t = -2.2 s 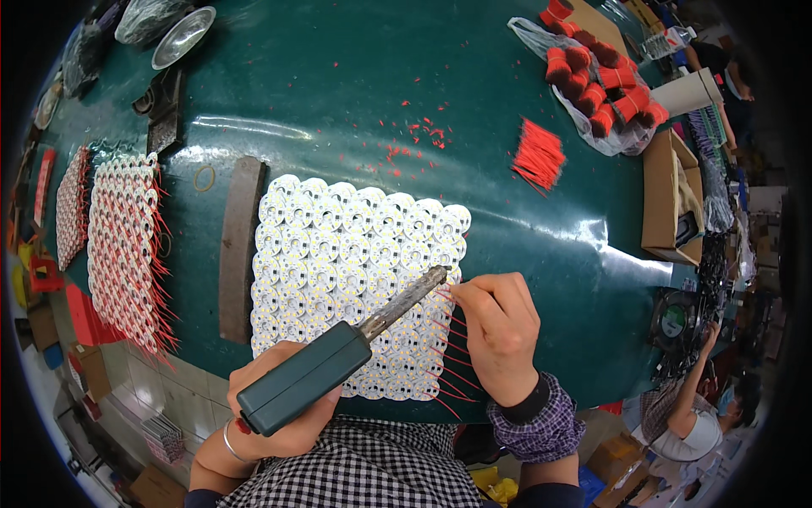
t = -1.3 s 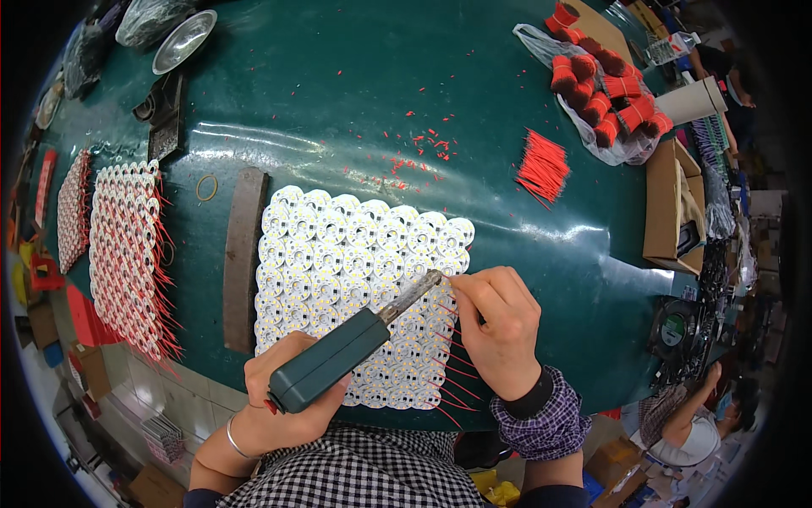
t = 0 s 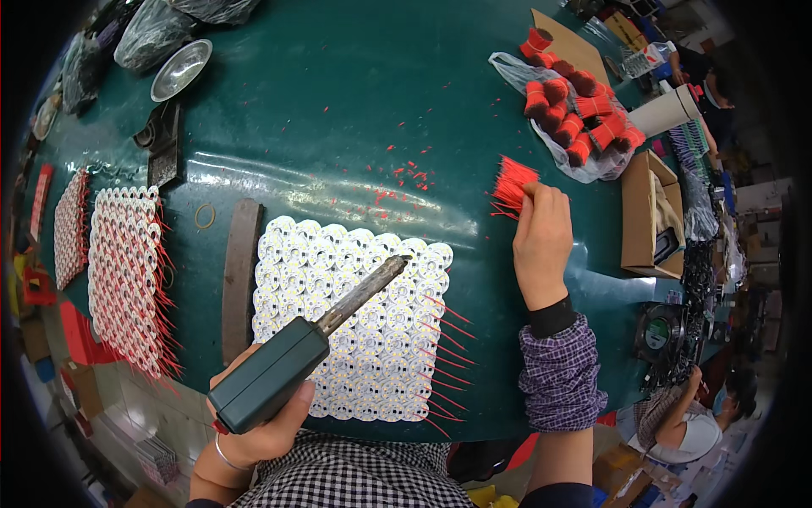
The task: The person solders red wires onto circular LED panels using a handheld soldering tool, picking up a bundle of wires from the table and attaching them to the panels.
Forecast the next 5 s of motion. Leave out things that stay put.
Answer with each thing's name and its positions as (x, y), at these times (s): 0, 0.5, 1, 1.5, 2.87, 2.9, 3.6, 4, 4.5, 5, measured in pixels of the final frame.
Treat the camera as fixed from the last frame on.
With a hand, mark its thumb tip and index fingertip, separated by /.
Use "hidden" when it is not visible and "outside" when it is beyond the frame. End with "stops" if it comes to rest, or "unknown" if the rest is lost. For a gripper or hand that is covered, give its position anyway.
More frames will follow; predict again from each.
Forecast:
dark green soldering gun: (291, 353) (285, 348) (294, 352) (303, 357) (347, 352) (347, 352) (332, 348) (341, 348) stops
small bunch of red wires: (518, 203) (510, 212) (501, 253) hidden (435, 298) stops
left hand: (305, 389)/(297, 365) (297, 385)/(287, 355) (305, 385)/(298, 356) (316, 392)/(310, 365) (341, 380)/(337, 368) (340, 380)/(336, 369) (329, 376)/(327, 356) (337, 379)/(333, 358) (342, 382)/(338, 362) (339, 381)/(335, 365)
right hand: (527, 198)/(528, 192) (526, 239)/(517, 212) (519, 274)/(515, 251) (501, 280)/(501, 273) (449, 315)/(446, 293) (449, 315)/(446, 293) (453, 311)/(450, 292) (456, 303)/(451, 291) (453, 312)/(451, 293) (450, 317)/(447, 294)

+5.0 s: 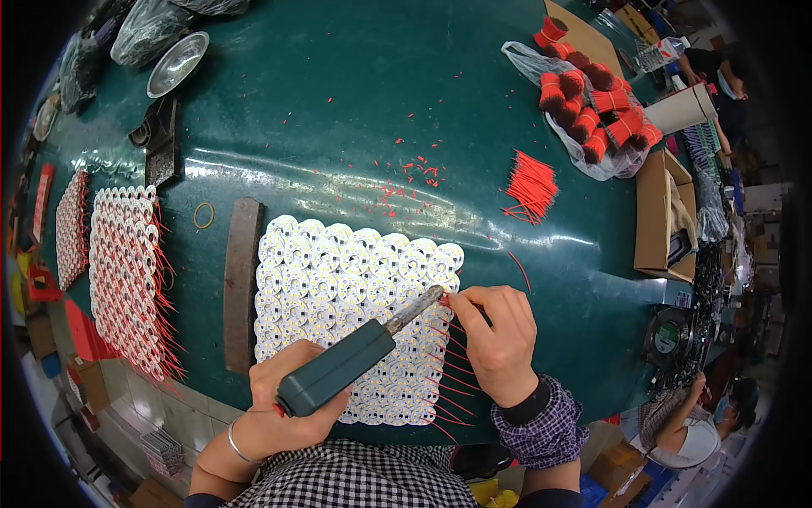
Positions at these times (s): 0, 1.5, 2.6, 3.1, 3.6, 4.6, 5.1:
dark green soldering gun: (353, 353) (348, 353) (353, 354) (347, 347) (273, 293) (344, 334) (332, 335)
small bunch of red wires: (445, 300) (445, 300) hidden (445, 300) (447, 299) (440, 281) (440, 280)
left hand: (344, 385)/(340, 369) (343, 383)/(341, 368) (347, 383)/(338, 375) (349, 382)/(346, 362) (289, 372)/(297, 313) (345, 378)/(342, 358) (342, 384)/(337, 366)

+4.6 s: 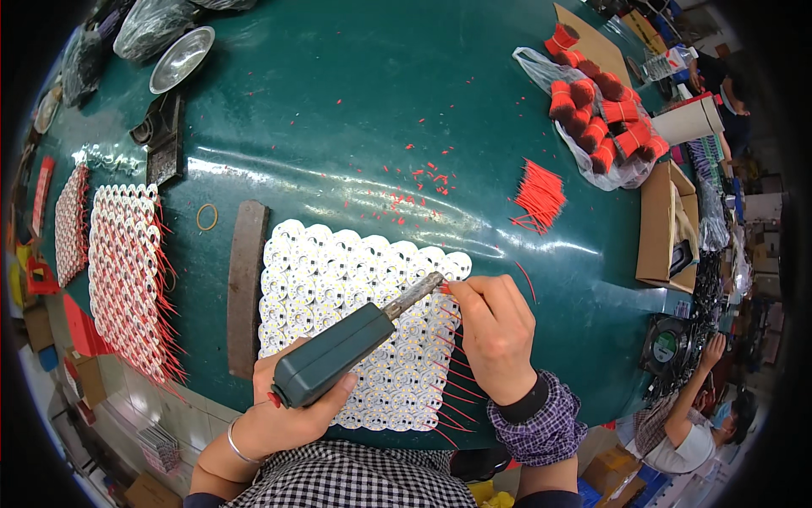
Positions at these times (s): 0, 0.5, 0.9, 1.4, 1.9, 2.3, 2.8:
dark green soldering gun: (350, 340) (337, 342) (351, 334) (363, 332) (340, 334) (332, 338) (340, 337)
small bunch of red wires: (447, 288) (447, 287) (458, 281) (457, 280) (457, 281) (435, 281) (432, 279)
right hand: (460, 307)/(459, 285) (460, 308)/(457, 284) (473, 297)/(471, 276) (470, 297)/(469, 277) (470, 295)/(469, 277) (451, 298)/(445, 279) (448, 296)/(443, 275)

